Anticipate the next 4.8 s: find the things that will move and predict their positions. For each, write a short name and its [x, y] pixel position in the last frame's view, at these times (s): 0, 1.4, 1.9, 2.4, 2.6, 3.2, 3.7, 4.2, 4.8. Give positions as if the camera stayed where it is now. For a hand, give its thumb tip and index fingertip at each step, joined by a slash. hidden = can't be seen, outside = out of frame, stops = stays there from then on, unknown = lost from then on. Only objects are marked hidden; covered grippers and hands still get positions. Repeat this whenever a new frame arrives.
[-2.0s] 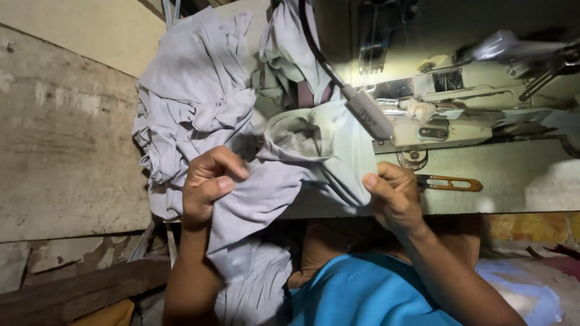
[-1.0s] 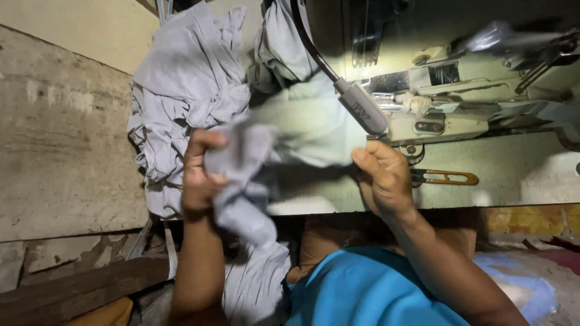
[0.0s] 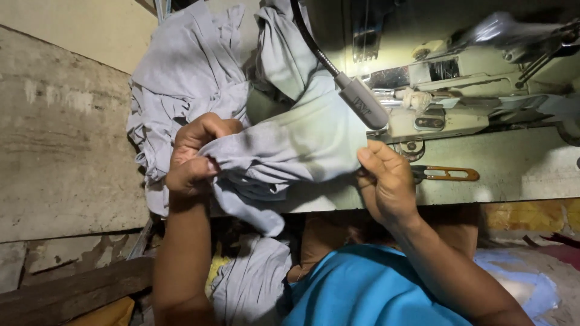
light grey garment: [285, 149] [261, 127] [266, 64] stops
light grey garment: hidden hidden hidden hidden [192, 104] [156, 112] [90, 170] [115, 147] [181, 159]
left hand: [217, 168]/[226, 150] [205, 149]/[209, 130] [212, 61]/[218, 36] [147, 74]/[147, 78] [175, 90]/[168, 97] [100, 85]/[103, 86] [45, 176]/[46, 162] [73, 167]/[65, 135] [226, 199]/[240, 197]
right hand: [365, 151]/[356, 147] [361, 138]/[357, 115] [357, 161]/[353, 148] [357, 166]/[350, 162] [357, 168]/[351, 163] [305, 183]/[298, 169] [233, 165]/[231, 128] [209, 99]/[207, 70] [251, 202]/[228, 168]

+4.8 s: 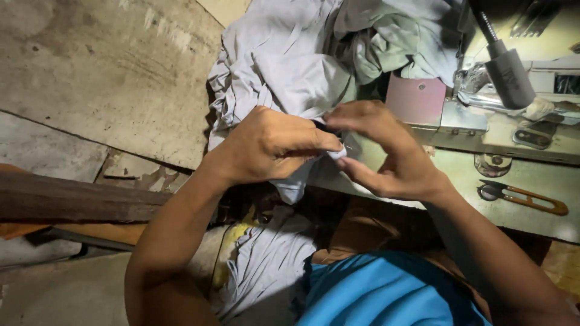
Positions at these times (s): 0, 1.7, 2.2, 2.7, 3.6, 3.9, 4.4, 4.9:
light grey garment: [295, 100] [201, 162] [301, 194] [190, 108] [375, 159] [373, 162] [371, 161] [368, 159]
left hand: [318, 150]/[337, 149] [108, 59]/[110, 40] [201, 117]/[206, 55] outside [440, 133]/[449, 123] [435, 139]/[432, 136] [437, 119]/[439, 105] [431, 123]/[421, 117]
right hand: [343, 158]/[336, 119] [277, 151]/[271, 131] [218, 194]/[216, 141] [240, 165]/[248, 151] [447, 132]/[446, 131] [455, 125]/[442, 135] [423, 132]/[437, 114] [437, 124]/[434, 128]

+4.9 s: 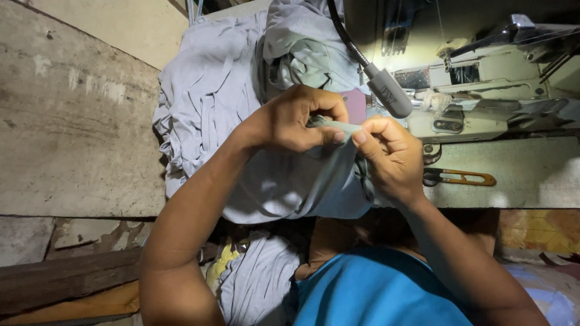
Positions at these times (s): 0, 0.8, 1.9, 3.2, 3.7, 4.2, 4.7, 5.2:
light grey garment: [308, 177] [306, 175] [337, 168] [350, 159] [341, 143] [332, 151] [331, 159] [337, 139]
left hand: [351, 134]/[342, 130] [349, 120]/[337, 125] [382, 107]/[372, 112] [352, 102]/[360, 89] [325, 167]/[305, 138] [299, 160]/[303, 158] [299, 138]/[309, 121] [334, 173]/[324, 161]
right hand: [361, 132]/[360, 135] [355, 141]/[346, 144] [394, 157]/[391, 172] [392, 145]/[391, 153] [386, 150]/[381, 151] [386, 145]/[379, 152] [384, 187]/[384, 193] [396, 169]/[378, 177]

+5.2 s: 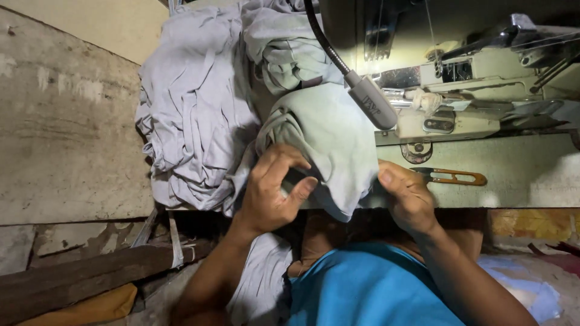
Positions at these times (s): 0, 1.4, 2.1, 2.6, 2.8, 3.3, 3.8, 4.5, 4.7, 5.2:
light grey garment: [322, 145] [311, 164] [320, 145] [322, 155] [324, 155] [321, 169] [321, 161] [322, 163] [322, 164] [328, 164]
left hand: [317, 183]/[308, 170] [250, 176]/[267, 148] [301, 189]/[304, 181] [291, 198]/[293, 190] [301, 181]/[290, 158] [279, 164]/[284, 139] [294, 164]/[299, 145] [294, 155]/[300, 141] [292, 153]/[299, 142] [294, 162]/[300, 149]
right hand: [384, 174]/[365, 181] [376, 161]/[371, 168] [395, 157]/[356, 156] [347, 220]/[347, 227] [358, 178]/[350, 175] [362, 180]/[356, 187] [359, 155]/[352, 152] [374, 149]/[367, 157] [376, 149]/[368, 159] [378, 155]/[375, 168]

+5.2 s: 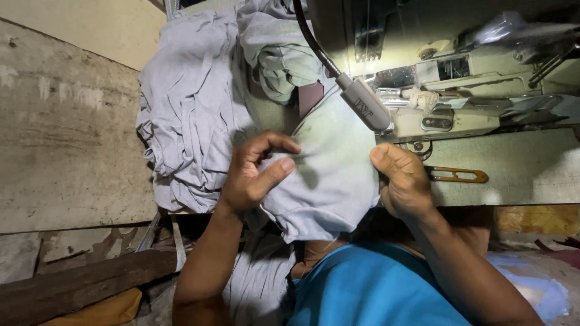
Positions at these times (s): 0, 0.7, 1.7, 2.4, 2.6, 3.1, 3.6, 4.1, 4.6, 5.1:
light grey garment: [326, 163] [322, 136] [311, 132] [307, 138] [308, 137] [295, 151] [294, 144] [292, 138] [295, 129] [295, 129]
left hand: [291, 162]/[297, 148] [322, 179]/[312, 160] [276, 129]/[278, 120] [266, 172]/[269, 144] [285, 168]/[285, 137] [242, 134]/[254, 114] [243, 128]/[257, 110] [241, 133]/[238, 115] [288, 176]/[293, 170] [493, 177]/[501, 178]
right hand: [378, 152]/[375, 165] [374, 154]/[368, 152] [380, 146]/[362, 140] [376, 149]/[369, 160] [374, 149]/[362, 154] [375, 176]/[373, 191] [376, 142]/[357, 141] outside outside outside

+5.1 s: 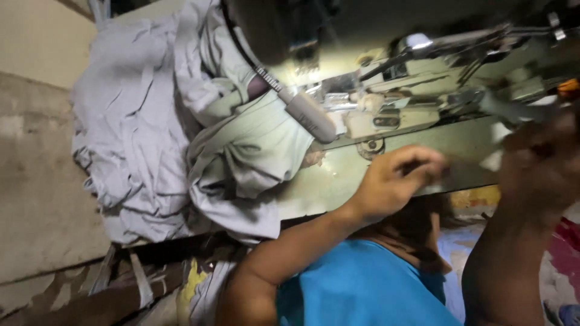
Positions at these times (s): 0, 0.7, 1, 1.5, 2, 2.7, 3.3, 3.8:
light grey garment: [249, 145] [249, 145] [249, 136] [238, 144] [243, 139] [261, 134] [254, 118] [271, 159]
left hand: [442, 169]/[448, 168] [416, 198]/[430, 190] [261, 187]/[245, 149] [246, 151]/[248, 161] [219, 133]/[223, 155] [268, 157]/[253, 158] [304, 169]/[323, 160] [494, 143]/[505, 139]
right hand: [572, 119]/[565, 114] [558, 134]/[529, 152] [363, 160]/[359, 158] [321, 155]/[306, 142] [306, 146]/[301, 141] [323, 167]/[321, 166] [377, 154]/[374, 152] outside

